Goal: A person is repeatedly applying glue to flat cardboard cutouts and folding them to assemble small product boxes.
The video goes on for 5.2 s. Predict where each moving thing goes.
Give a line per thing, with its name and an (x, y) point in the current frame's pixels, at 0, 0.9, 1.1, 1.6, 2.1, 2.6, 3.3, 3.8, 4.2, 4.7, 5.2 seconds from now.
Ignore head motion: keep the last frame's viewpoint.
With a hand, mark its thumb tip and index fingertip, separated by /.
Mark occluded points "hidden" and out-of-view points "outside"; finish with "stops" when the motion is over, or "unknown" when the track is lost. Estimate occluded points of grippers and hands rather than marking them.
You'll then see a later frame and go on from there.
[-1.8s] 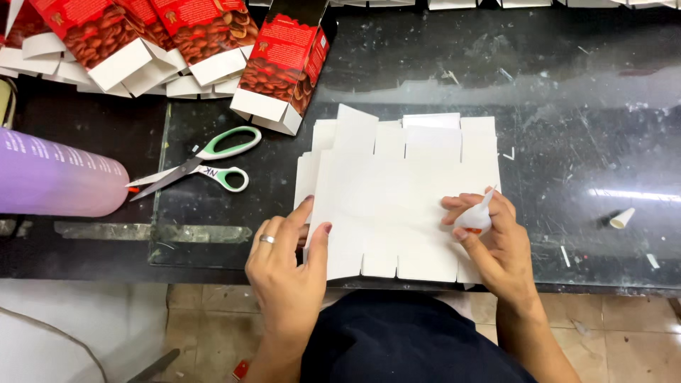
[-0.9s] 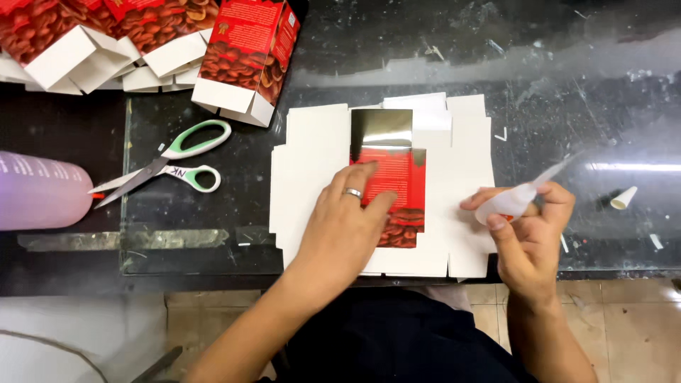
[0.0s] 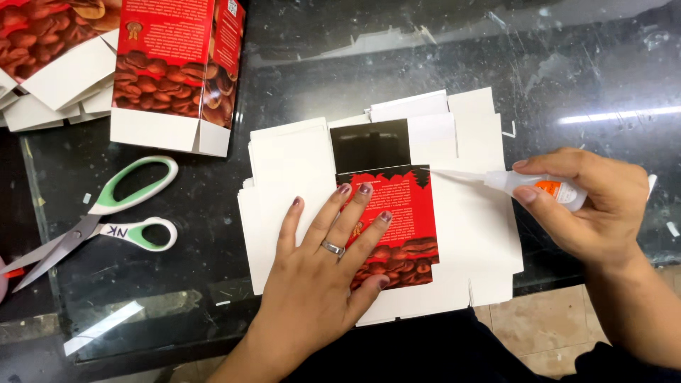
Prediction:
small white glue bottle with orange label: (537, 189) (537, 193) (537, 194) (537, 197) (546, 270) (543, 269) (611, 174) (610, 145) stops
red coffee-print cardboard box: (399, 221) (400, 222) (400, 223) (400, 222) (401, 221) (400, 223) (401, 225) (421, 239) (419, 250) (412, 233) (410, 234)
left hand: (385, 275)/(388, 218) (384, 276)/(385, 221) (384, 275)/(386, 222) (385, 277)/(385, 222) (385, 275)/(386, 221) (387, 278)/(386, 222) (389, 281)/(389, 227) (411, 298)/(403, 238) (408, 298)/(406, 240) (406, 297)/(401, 241) (406, 304)/(400, 243)
right hand: (520, 185)/(524, 169) (519, 187)/(527, 175) (519, 187)/(526, 175) (519, 191)/(525, 179) (526, 270)/(531, 257) (524, 271)/(527, 260) (596, 196)/(614, 141) outside (539, 335)/(495, 247) (449, 246)/(444, 185) (449, 246)/(437, 190)

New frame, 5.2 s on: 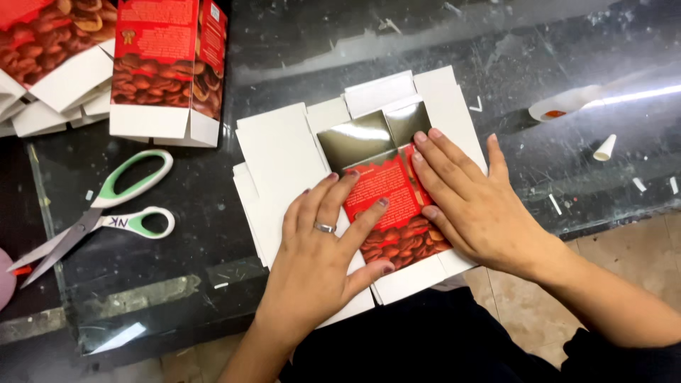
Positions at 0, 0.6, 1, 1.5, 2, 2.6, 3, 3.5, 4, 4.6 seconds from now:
red coffee-print cardboard box: (392, 199) (397, 204) (397, 190) (389, 192) (414, 226) (411, 221) (405, 231) (443, 250) (422, 225) outside
left hand: (393, 263)/(382, 206) (397, 261)/(348, 198) (374, 273)/(309, 204) (387, 281)/(318, 208) (419, 319)/(356, 220) (422, 315)/(348, 224) (419, 342)/(408, 281) outside/(484, 354) (451, 371)/(458, 314) (312, 312)/(217, 213)
right hand: (429, 208)/(413, 158) (444, 219)/(443, 164) (451, 248)/(493, 139) (441, 251)/(475, 148) (454, 180)/(486, 89) (482, 274)/(499, 172) (478, 292)/(485, 182) (502, 330)/(503, 196) (505, 299)/(511, 156) (579, 26)/outside

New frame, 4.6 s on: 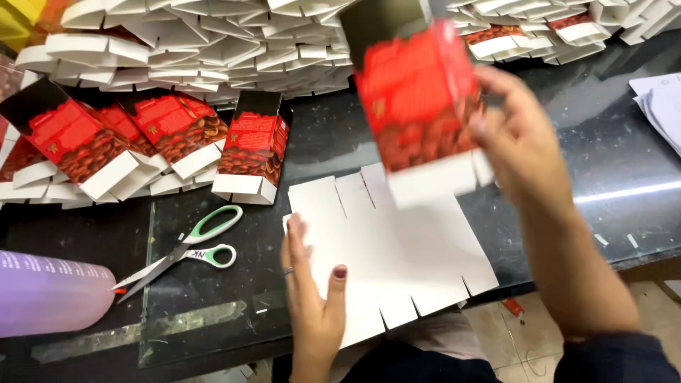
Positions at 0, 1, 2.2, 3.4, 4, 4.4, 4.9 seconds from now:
small white glue bottle with orange label: (509, 177) (509, 177) (462, 226) (467, 248) (490, 286) (473, 256) (518, 190)
red coffee-print cardboard box: (420, 101) (122, 108) hidden hidden hidden hidden hidden
red coffee-print cardboard box: (392, 261) (377, 234) (374, 247) (372, 246) (374, 245) (373, 246) (385, 243)
left hand: (334, 276)/(280, 223) (407, 286)/(398, 252) (374, 278)/(358, 238) (372, 277)/(357, 237) (372, 276)/(356, 236) (371, 276)/(355, 237) (368, 286)/(359, 239)
right hand: (461, 123)/(454, 76) (400, 306)/(385, 264) (448, 228)/(446, 220) (451, 251)/(449, 240) (477, 298)/(472, 281) (457, 265)/(454, 252) (507, 202)/(512, 185)

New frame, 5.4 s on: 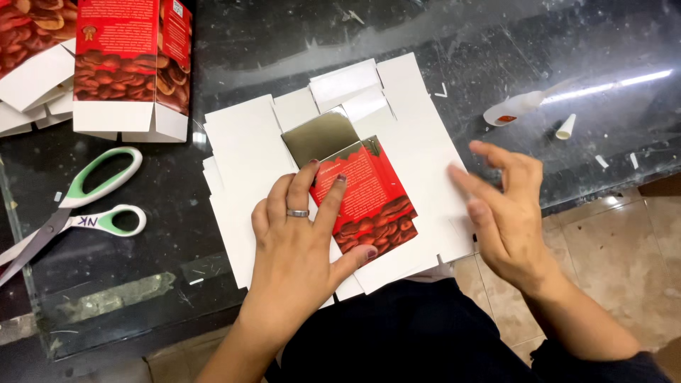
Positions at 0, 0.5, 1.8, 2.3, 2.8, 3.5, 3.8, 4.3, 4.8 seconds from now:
small white glue bottle with orange label: (513, 109) (513, 109) (513, 109) (513, 109) (513, 109) (513, 109) (513, 109) (513, 109) (468, 159)
red coffee-print cardboard box: (375, 199) (372, 192) (366, 192) (411, 201) (439, 29) hidden hidden hidden hidden
red coffee-print cardboard box: hidden hidden hidden (294, 236) (294, 236) (341, 206) (339, 211) (365, 197) (360, 202)
left hand: (373, 247)/(341, 181) (376, 248)/(343, 180) (350, 240)/(310, 187) (360, 257)/(307, 190) (300, 285)/(241, 195) (238, 245)/(214, 224) (249, 262)/(214, 232) (312, 230)/(334, 197) (335, 235)/(327, 198)
right hand: (472, 203)/(461, 160) (480, 208)/(470, 152) (396, 190)/(396, 128) (435, 177)/(496, 58) (491, 144)/(529, 9) (383, 287)/(348, 223) (382, 292)/(346, 230) (526, 130)/(601, 71) (454, 174)/(459, 142)

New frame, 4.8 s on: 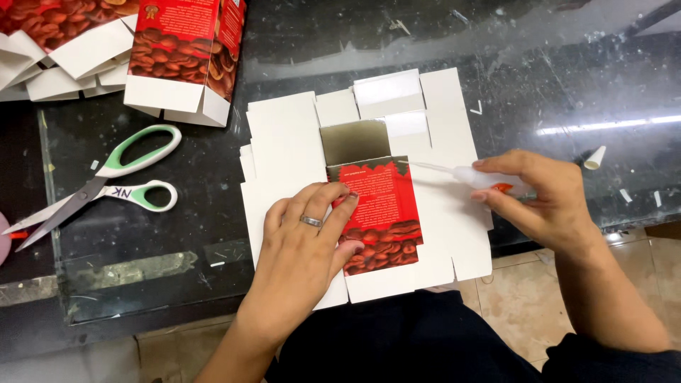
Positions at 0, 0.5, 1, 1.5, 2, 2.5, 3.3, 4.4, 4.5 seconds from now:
small white glue bottle with orange label: (494, 181) (495, 182) (494, 185) (507, 260) (502, 223) (518, 274) (555, 150) stops
red coffee-print cardboard box: (386, 211) (382, 211) (381, 211) (384, 207) (383, 207) (384, 209) (406, 208) (394, 204) (394, 207)
left hand: (355, 239)/(353, 202) (361, 249)/(349, 201) (361, 249)/(349, 201) (361, 248)/(350, 200) (361, 246)/(351, 201) (359, 249)/(349, 203) (383, 249)/(363, 197) (381, 253)/(364, 200) (380, 254)/(363, 200)
right hand: (478, 194)/(487, 164) (478, 182)/(476, 168) (478, 187)/(475, 174) (488, 262)/(483, 244) (480, 231)/(476, 212) (503, 277)/(497, 260) (523, 236)/(507, 196) (425, 213)/(418, 159) (426, 213)/(419, 160)

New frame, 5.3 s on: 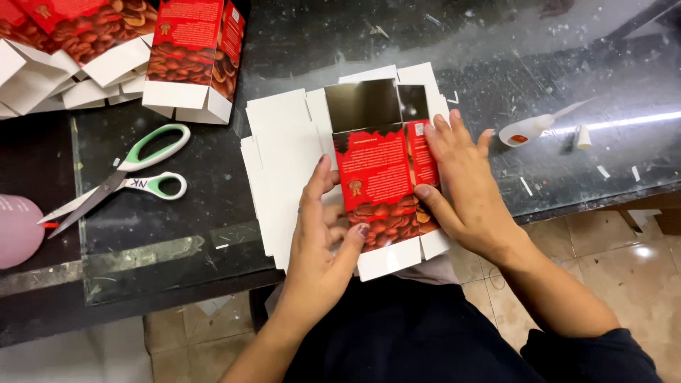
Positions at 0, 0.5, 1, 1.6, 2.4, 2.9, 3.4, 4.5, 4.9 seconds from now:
red coffee-print cardboard box: (385, 179) (368, 159) (399, 182) (402, 172) (418, 185) outside hidden hidden hidden
red coffee-print cardboard box: hidden hidden hidden (304, 213) (304, 213) (304, 213) (365, 199) (374, 186) (383, 190)
left hand: (365, 230)/(332, 161) (361, 212)/(308, 150) (370, 239)/(332, 164) (368, 225)/(322, 162) (421, 257)/(420, 199) (323, 227)/(300, 158) (261, 209)/(245, 189) (342, 210)/(357, 175) (345, 211)/(355, 181)
right hand: (422, 189)/(425, 134) (419, 198)/(451, 111) (424, 188)/(463, 90) (446, 183)/(507, 107) (458, 238)/(478, 162) outside outside (422, 225)/(407, 212) (519, 130)/(581, 77)

